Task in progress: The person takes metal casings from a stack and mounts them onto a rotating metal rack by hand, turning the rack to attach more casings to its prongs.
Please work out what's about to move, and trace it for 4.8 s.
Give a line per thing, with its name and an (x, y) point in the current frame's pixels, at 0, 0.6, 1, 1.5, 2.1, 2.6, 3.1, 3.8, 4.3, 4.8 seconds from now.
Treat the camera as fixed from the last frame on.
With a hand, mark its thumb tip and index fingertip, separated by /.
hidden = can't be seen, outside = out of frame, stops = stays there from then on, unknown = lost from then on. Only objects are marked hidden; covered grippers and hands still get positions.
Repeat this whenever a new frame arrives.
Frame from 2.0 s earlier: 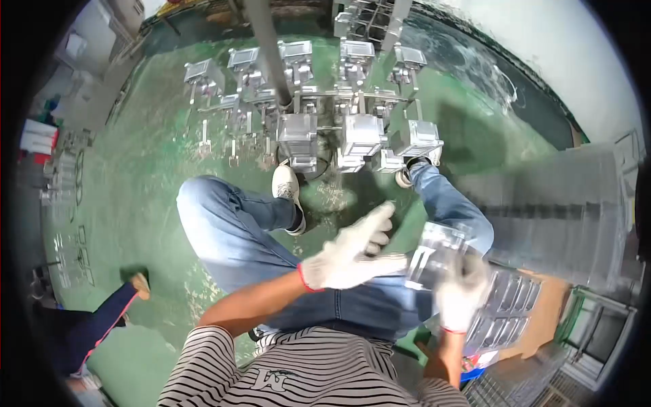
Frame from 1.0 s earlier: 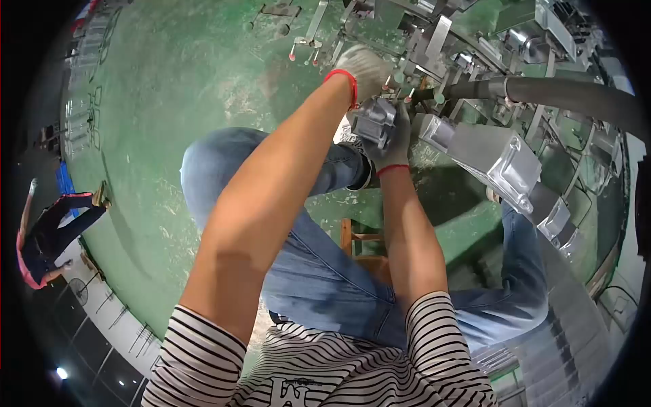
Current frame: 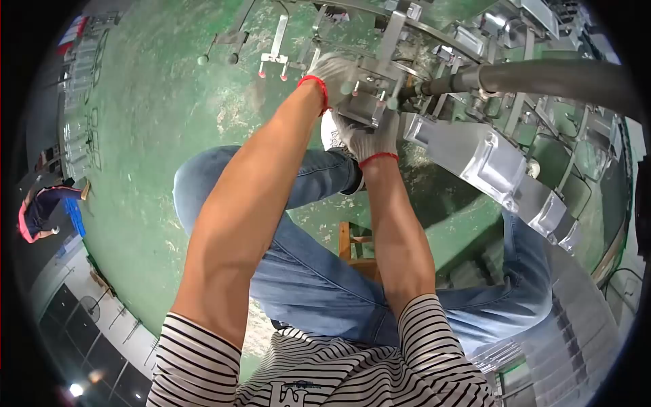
metal rack with prongs: (453, 83) (456, 76) (449, 61) (462, 79) (467, 80) (467, 80) (464, 82) (470, 78) (471, 70) (535, 103)
small metal casing: (363, 104) hidden hidden hidden (379, 133) stops
large finned metal casing: hidden hidden (513, 368) (492, 389) (379, 256) (361, 149) (350, 132) (360, 124) (363, 103) (436, 156)
left hand: (351, 90)/(361, 80) (361, 125)/(371, 93) (348, 109)/(362, 95) (351, 155)/(357, 124) (379, 269)/(382, 215) (343, 112)/(329, 117) (399, 67)/(370, 58) (397, 66)/(356, 72) (352, 67)/(370, 61) unknown
right hand: (385, 93)/(364, 83) (465, 250)/(455, 241) (515, 364)/(517, 360) (499, 382)/(502, 381) (391, 308)/(446, 299) (404, 128)/(368, 115) (405, 107)/(369, 91) (406, 91)/(366, 74) (412, 81)/(374, 62) (513, 340)/(522, 329)

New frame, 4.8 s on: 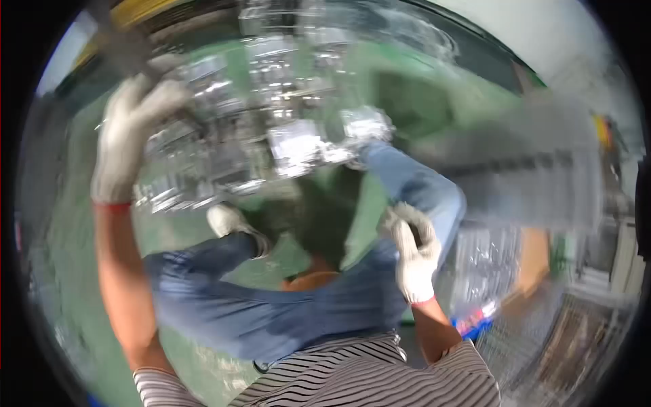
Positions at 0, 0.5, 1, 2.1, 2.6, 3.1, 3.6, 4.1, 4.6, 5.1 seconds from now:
metal rack with prongs: (224, 117) (240, 127) (252, 117) (250, 130) (258, 137) (260, 133) (261, 129) (253, 133) (220, 136) (223, 124)
small metal casing: hidden (495, 257) (525, 268) (223, 236) (215, 228) (214, 230) (210, 228) (201, 221) (206, 218) hidden
left hand: (169, 88)/(172, 73) (148, 29)/(159, 22) (207, 3)/(209, 20) (193, 223)/(196, 214) (199, 212)/(198, 216) (195, 217)/(198, 211) (194, 219)/(195, 216) (194, 217)/(197, 209) (205, 231)/(190, 209) (206, 232)/(184, 209)
right hand: (399, 224)/(399, 211) (499, 250)/(502, 251) (519, 279)/(523, 271) (219, 214)/(209, 223) (212, 208)/(203, 215) (213, 209)/(204, 215) (210, 206)/(198, 213) (209, 208)/(200, 216) (493, 232)/(501, 224) (489, 299)/(490, 298)

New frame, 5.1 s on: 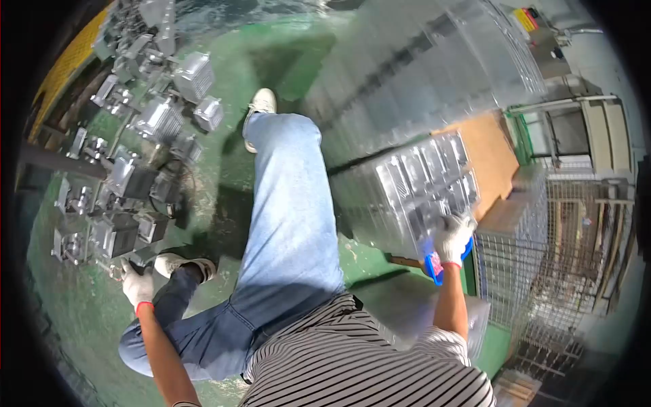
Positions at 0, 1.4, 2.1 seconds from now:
metal rack with prongs: (122, 173) (87, 230) (91, 226)
large finned metal casing: (448, 212) (135, 279) (128, 282)
left hand: (146, 270)/(122, 259) (86, 277)/(95, 273) (91, 272)/(98, 275)
right hand: (444, 222)/(445, 220) (121, 254)/(119, 271) (117, 257)/(111, 270)

